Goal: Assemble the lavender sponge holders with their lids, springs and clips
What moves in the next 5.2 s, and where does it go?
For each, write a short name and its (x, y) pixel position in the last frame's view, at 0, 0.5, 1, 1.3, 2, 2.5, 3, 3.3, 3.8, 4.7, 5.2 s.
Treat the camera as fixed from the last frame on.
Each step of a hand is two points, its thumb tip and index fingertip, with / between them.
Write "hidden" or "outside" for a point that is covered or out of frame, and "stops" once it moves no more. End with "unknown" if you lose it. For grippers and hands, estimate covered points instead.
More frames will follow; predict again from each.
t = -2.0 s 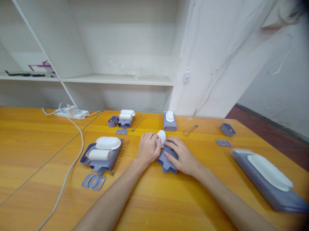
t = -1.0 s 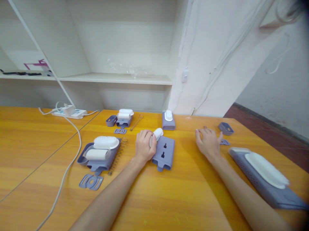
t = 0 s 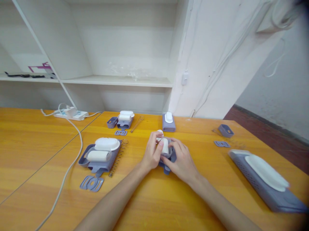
lavender holder body: (169, 157) (172, 154) (168, 145) (164, 144) stops
white roller: (164, 146) (187, 138) (187, 139) (187, 141) (189, 144) (193, 143) (187, 141) (179, 144) (178, 142) (176, 143) (175, 142)
left hand: (163, 142)/(164, 136) (181, 174)/(179, 152) (164, 159)/(172, 149) (160, 151)/(166, 148) (168, 149)/(163, 146) (167, 148)/(163, 145) (168, 148)/(163, 145) (168, 149)/(164, 144) (173, 158)/(165, 145) (174, 157)/(167, 139) (173, 155)/(165, 138)
right hand: (164, 156)/(167, 149) (185, 141)/(190, 138) (186, 144)/(190, 135) (187, 144)/(187, 137) (187, 143)/(189, 141) (191, 140)/(194, 139) (189, 141)/(190, 135) (179, 145)/(179, 141) (177, 144)/(177, 136) (175, 143)/(175, 137) (174, 148)/(174, 137)

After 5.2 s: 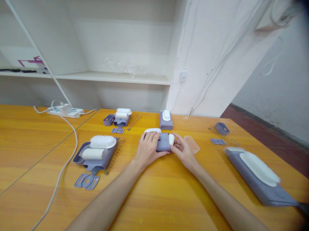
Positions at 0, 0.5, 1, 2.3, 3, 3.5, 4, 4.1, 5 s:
clear plastic cap: (192, 144) (192, 144) (192, 144) (192, 144) (201, 147) (188, 145) (177, 146) (175, 145) (174, 146)
right hand: (171, 145)/(171, 135) (172, 143)/(173, 132) (171, 145)/(171, 133) (166, 154)/(167, 138) (185, 140)/(185, 138) (182, 141)/(185, 134) (170, 148)/(181, 133) (170, 149)/(179, 132) (170, 153)/(172, 135)

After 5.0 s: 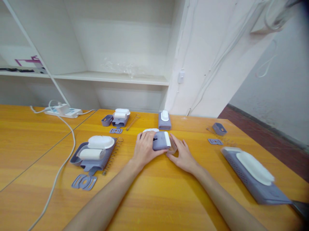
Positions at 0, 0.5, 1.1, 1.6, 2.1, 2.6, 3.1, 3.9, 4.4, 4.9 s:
lavender holder body: (157, 141) (157, 141) (158, 143) (158, 143) (158, 144) (159, 144) (159, 146) (157, 146) (160, 147) (160, 148)
white roller: (168, 139) (168, 140) (169, 142) (169, 143) (169, 143) (169, 144) (170, 146) (170, 146) (174, 147) (174, 147)
left hand: (166, 150)/(158, 133) (167, 151)/(159, 137) (166, 153)/(160, 139) (167, 153)/(160, 139) (167, 155)/(161, 140) (167, 156)/(161, 138) (168, 155)/(162, 141) (143, 130)/(146, 136) (148, 132)/(148, 138) (148, 131)/(153, 134)
right hand: (168, 153)/(170, 135) (169, 154)/(174, 133) (170, 150)/(173, 134) (169, 152)/(174, 133) (168, 154)/(173, 133) (174, 160)/(174, 136) (175, 157)/(173, 135) (181, 144)/(180, 144) stops

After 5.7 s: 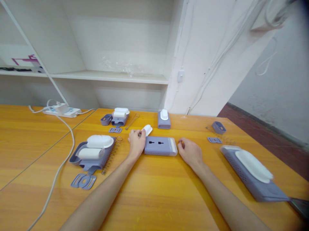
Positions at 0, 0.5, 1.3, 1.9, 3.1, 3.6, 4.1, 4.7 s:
white oval brush lid: (147, 131) (146, 132) (143, 132) (151, 133) (157, 142) (157, 142) (157, 141) (156, 134)
white roller: (173, 146) (173, 146) (173, 146) (173, 146) (173, 146) (174, 146) (174, 146) (172, 139)
clear plastic cap: (175, 147) (175, 147) (175, 147) (175, 147) (175, 147) (175, 147) (176, 147) (174, 140)
left hand: (144, 130)/(145, 136) (146, 132)/(141, 130) (144, 135)/(142, 129) (150, 137)/(149, 130) (157, 144)/(155, 136) (154, 141)/(150, 136) (160, 145)/(152, 137) (159, 144)/(149, 130)
right hand: (181, 143)/(180, 143) (181, 143)/(180, 143) (182, 143)/(180, 140) (179, 143)/(177, 137) (179, 143)/(176, 137) (176, 143)/(175, 137) (168, 153)/(170, 136) (170, 149)/(172, 135)

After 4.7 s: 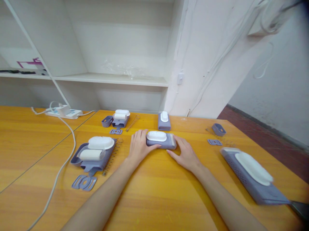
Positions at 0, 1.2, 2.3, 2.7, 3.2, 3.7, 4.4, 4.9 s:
left hand: (159, 145)/(150, 131) (160, 148)/(149, 135) (159, 146)/(150, 138) (145, 132)/(145, 138) (144, 133)/(142, 141) stops
right hand: (170, 150)/(172, 136) (169, 152)/(171, 137) (170, 152)/(172, 136) (173, 150)/(172, 135) (179, 145)/(178, 145) (179, 146)/(178, 145) (180, 145)/(179, 144) (190, 139)/(193, 134)

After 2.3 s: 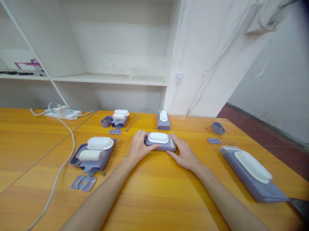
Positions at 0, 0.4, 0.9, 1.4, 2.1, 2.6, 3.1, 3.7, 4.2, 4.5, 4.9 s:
flat lavender clip: (213, 141) (213, 141) (213, 141) (213, 141) (213, 141) (213, 141) (213, 141) (196, 140) (182, 140) stops
left hand: (159, 146)/(149, 137) (145, 132)/(144, 137) (144, 133)/(142, 141) stops
right hand: (170, 152)/(171, 135) (173, 149)/(171, 134) (179, 145)/(178, 145) (178, 145)/(177, 145) (179, 144)/(178, 143) (189, 138)/(192, 133) (191, 140)/(197, 137) (188, 139)/(189, 134) (184, 140)/(182, 135) (187, 136)/(186, 131) (197, 127)/(205, 123)

